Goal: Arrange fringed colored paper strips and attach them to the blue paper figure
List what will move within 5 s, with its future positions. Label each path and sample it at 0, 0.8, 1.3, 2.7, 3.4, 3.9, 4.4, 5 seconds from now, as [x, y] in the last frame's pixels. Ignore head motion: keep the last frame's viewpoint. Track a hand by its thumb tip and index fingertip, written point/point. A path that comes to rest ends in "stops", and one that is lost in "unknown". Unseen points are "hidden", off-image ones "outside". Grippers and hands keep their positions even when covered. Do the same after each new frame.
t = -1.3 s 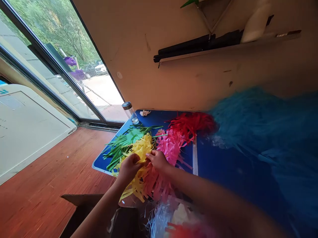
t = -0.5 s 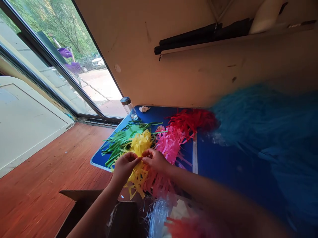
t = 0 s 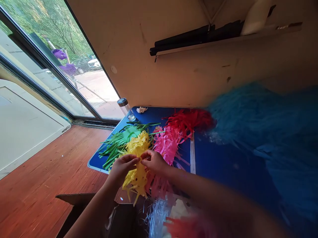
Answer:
yellow fringed paper sheet: [138, 163] [138, 162] [139, 163] [140, 168] [137, 165] [130, 155] [93, 93] [196, 148]
left hand: [142, 160]/[138, 159] [138, 157]/[140, 159] [141, 159]/[140, 158] [144, 170]/[141, 168] [137, 164]/[132, 166] [116, 147]/[116, 150] [88, 82]/[89, 88] [191, 171]/[201, 162]
right hand: [141, 162]/[140, 158] [141, 159]/[140, 159] [141, 160]/[142, 158] [139, 157]/[142, 162] [141, 163]/[142, 163] [150, 153]/[149, 151] [133, 176]/[139, 168] unknown

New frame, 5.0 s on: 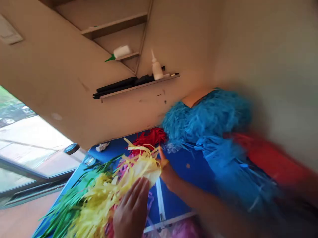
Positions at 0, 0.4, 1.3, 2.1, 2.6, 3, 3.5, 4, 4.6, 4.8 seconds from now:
yellow fringed paper sheet: [144, 171] [176, 180] [179, 180] [175, 188] [176, 184] [172, 181] [176, 184] [177, 188] stops
left hand: [142, 195]/[150, 181] [175, 198]/[183, 194] [179, 203]/[180, 190] [148, 192]/[153, 180] [169, 197]/[176, 185] [161, 192]/[168, 182] [178, 206]/[183, 192] [167, 191]/[167, 191] [166, 187]/[166, 192] [166, 186]/[166, 186]

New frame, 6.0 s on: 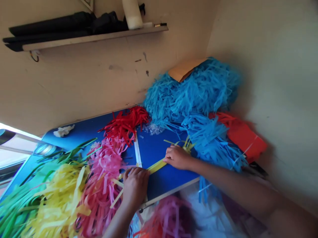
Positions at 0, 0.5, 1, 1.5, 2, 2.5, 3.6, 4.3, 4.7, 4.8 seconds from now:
left hand: [147, 171]/[148, 175] [146, 169]/[145, 172] [152, 172]/[154, 171] [149, 173]/[154, 174] [149, 175]/[149, 178] [148, 171]/[148, 174] [151, 175]/[155, 172] [152, 170]/[152, 172] [155, 171]/[159, 171] [157, 170]/[159, 171]
right hand: [164, 160]/[167, 162] [163, 158]/[168, 158] [163, 162]/[165, 164] [163, 162]/[164, 166] [167, 161]/[168, 162] [168, 159]/[169, 159] [167, 163]/[168, 165] [171, 159]/[173, 160] [163, 166]/[165, 167] [161, 165]/[164, 167]

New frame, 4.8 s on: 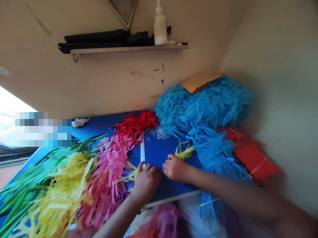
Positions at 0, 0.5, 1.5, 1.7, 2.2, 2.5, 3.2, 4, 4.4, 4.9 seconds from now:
yellow fringed paper sheet: [162, 170] [179, 198] [144, 209] [140, 210] [140, 210] [135, 211] [136, 211] [174, 199] [172, 202] [175, 203]
thin white string: [258, 167] [258, 167] hidden hidden hidden hidden hidden [238, 185] stops
left hand: [159, 174]/[161, 176] [153, 180]/[159, 181] [133, 195]/[135, 188] [132, 195]/[133, 189] [139, 187]/[138, 191] [136, 188]/[136, 187] [138, 184]/[141, 188] [172, 196]/[174, 199] [177, 200]/[173, 192] [179, 203]/[177, 202]
right hand: [164, 170]/[167, 172] [159, 182]/[162, 186] [130, 183]/[137, 182] [130, 180]/[138, 179] [135, 176]/[139, 178] [134, 177]/[136, 180] [151, 156]/[149, 157] [178, 192]/[178, 192] [180, 196]/[180, 194] [182, 199]/[183, 203]

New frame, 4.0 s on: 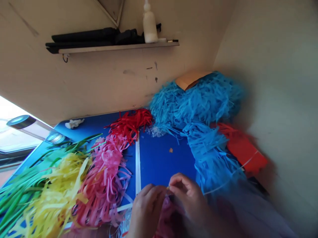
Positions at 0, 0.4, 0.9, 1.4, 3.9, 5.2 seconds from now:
yellow fringed paper sheet: [166, 193] [165, 196] [167, 197] hidden [180, 217] [170, 224]
thin white string: [230, 177] [231, 175] [231, 177] [230, 178] [201, 201] [175, 202]
left hand: [164, 190]/[166, 192] [169, 194]/[166, 186] [170, 196]/[169, 195] [172, 196]/[174, 200] [176, 210]/[175, 205] [169, 204]/[168, 203]
right hand: [169, 186]/[170, 186] [172, 190]/[172, 188] [174, 192]/[174, 196] [177, 195]/[176, 200] [236, 201]/[235, 209] [178, 206]/[181, 218]

